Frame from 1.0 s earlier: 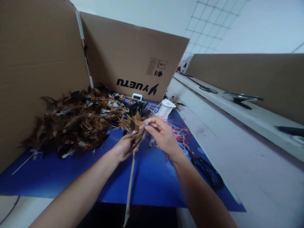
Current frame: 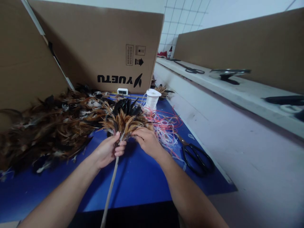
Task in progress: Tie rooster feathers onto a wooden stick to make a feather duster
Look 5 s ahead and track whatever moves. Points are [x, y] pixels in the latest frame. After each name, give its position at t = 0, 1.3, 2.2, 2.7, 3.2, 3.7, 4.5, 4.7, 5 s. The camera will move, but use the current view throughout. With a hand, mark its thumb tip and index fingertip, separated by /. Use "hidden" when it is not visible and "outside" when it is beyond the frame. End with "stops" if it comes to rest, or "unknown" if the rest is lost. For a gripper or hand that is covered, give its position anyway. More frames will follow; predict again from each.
wooden stick with feather bunch: [121, 139] [124, 143] [121, 140] [123, 142] [123, 142] [124, 143] [130, 135] [140, 135] [146, 134]
left hand: [122, 133]/[123, 138] [126, 137]/[127, 144] [122, 133]/[124, 140] [125, 136]/[129, 142] [126, 136]/[128, 142] [127, 138]/[128, 145] [139, 138]/[132, 140] [143, 142]/[139, 138] [145, 143]/[144, 141]
right hand: [136, 135]/[130, 136] [133, 137]/[128, 133] [128, 138]/[129, 138] [127, 138]/[129, 141] [127, 138]/[129, 141] [127, 140]/[129, 141] [132, 132]/[131, 133] [137, 129]/[136, 126] [144, 126]/[145, 130]

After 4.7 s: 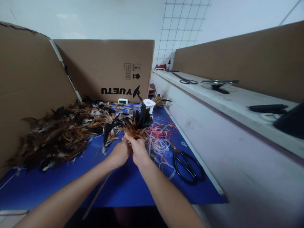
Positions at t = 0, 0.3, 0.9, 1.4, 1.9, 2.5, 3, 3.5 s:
wooden stick with feather bunch: [130, 141] [135, 140] [133, 144] [129, 145] [127, 148] [123, 149] [123, 147] [125, 149]
left hand: [134, 147]/[130, 143] [135, 148]/[134, 146] [127, 136]/[135, 145] [126, 141]/[130, 149] [128, 147]/[132, 150] [126, 150]/[131, 157] [127, 147]/[124, 152] [126, 142]/[127, 153]
right hand: [126, 134]/[127, 133] [134, 132]/[134, 136] [133, 131]/[133, 138] [127, 134]/[123, 140] [125, 137]/[121, 144] [123, 139]/[116, 146] stops

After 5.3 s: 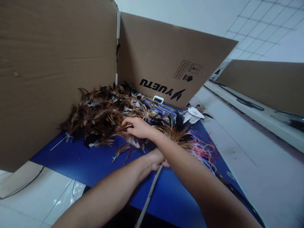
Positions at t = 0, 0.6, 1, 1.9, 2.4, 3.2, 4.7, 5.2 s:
wooden stick with feather bunch: [166, 156] hidden hidden [168, 146] [171, 148] [173, 148] [169, 149] [167, 150]
golden brown feather tuft: [120, 130] [118, 130] [116, 124] [184, 123] [176, 137] [182, 141] hidden hidden
brown feather tuft: [122, 150] [122, 150] [122, 150] [122, 150] [122, 150] [122, 150] [122, 150] [113, 144]
right hand: [129, 129]/[122, 127] [128, 133]/[124, 134] [127, 133]/[125, 134] [180, 138]/[181, 136] [175, 152]/[177, 152] [179, 149]/[177, 155] [171, 153]/[170, 152] [120, 151]/[116, 155]

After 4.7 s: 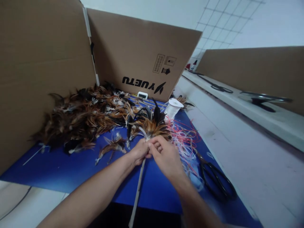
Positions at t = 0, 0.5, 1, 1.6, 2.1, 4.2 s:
brown feather tuft: [105, 151] [95, 147] [116, 136] [152, 130] [152, 130] hidden
tan feather tuft: [119, 147] [119, 147] [119, 147] [119, 147] [119, 147] [122, 123]
right hand: [150, 145]/[148, 145] [101, 152]/[98, 158] [114, 131]/[114, 127] [161, 140]/[156, 142] [159, 138]/[156, 140] [127, 137]/[128, 132]

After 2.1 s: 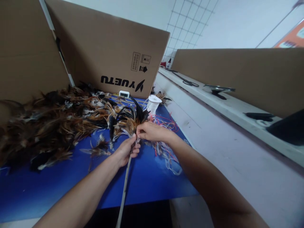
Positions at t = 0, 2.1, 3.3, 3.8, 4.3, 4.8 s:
tan feather tuft: [98, 151] [98, 125] [133, 129] [133, 129] hidden hidden
left hand: [138, 133]/[138, 141] [141, 137]/[140, 142] [145, 142]/[138, 143] [142, 142]/[140, 142] [141, 140]/[138, 141] [137, 144]/[139, 143]
right hand: [141, 135]/[138, 137] [105, 139]/[106, 134] [132, 136]/[138, 138] [132, 138]/[138, 137] [138, 126]/[140, 126] [104, 138]/[99, 143]

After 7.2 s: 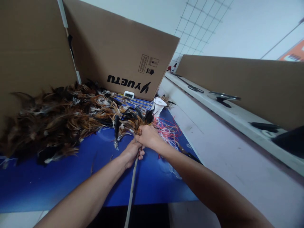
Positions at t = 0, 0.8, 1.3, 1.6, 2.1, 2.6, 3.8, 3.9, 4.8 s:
wooden stick with feather bunch: [140, 143] [139, 143] [137, 143] [137, 140] [138, 139] [138, 139] [137, 139] [138, 139] [138, 137]
right hand: [138, 136]/[139, 136] [129, 129]/[129, 129] [132, 142]/[132, 143] [143, 141]/[141, 143] [145, 138]/[144, 139] [147, 140]/[141, 136] [142, 142]/[138, 143] [143, 142]/[138, 142] [141, 146]/[136, 143]

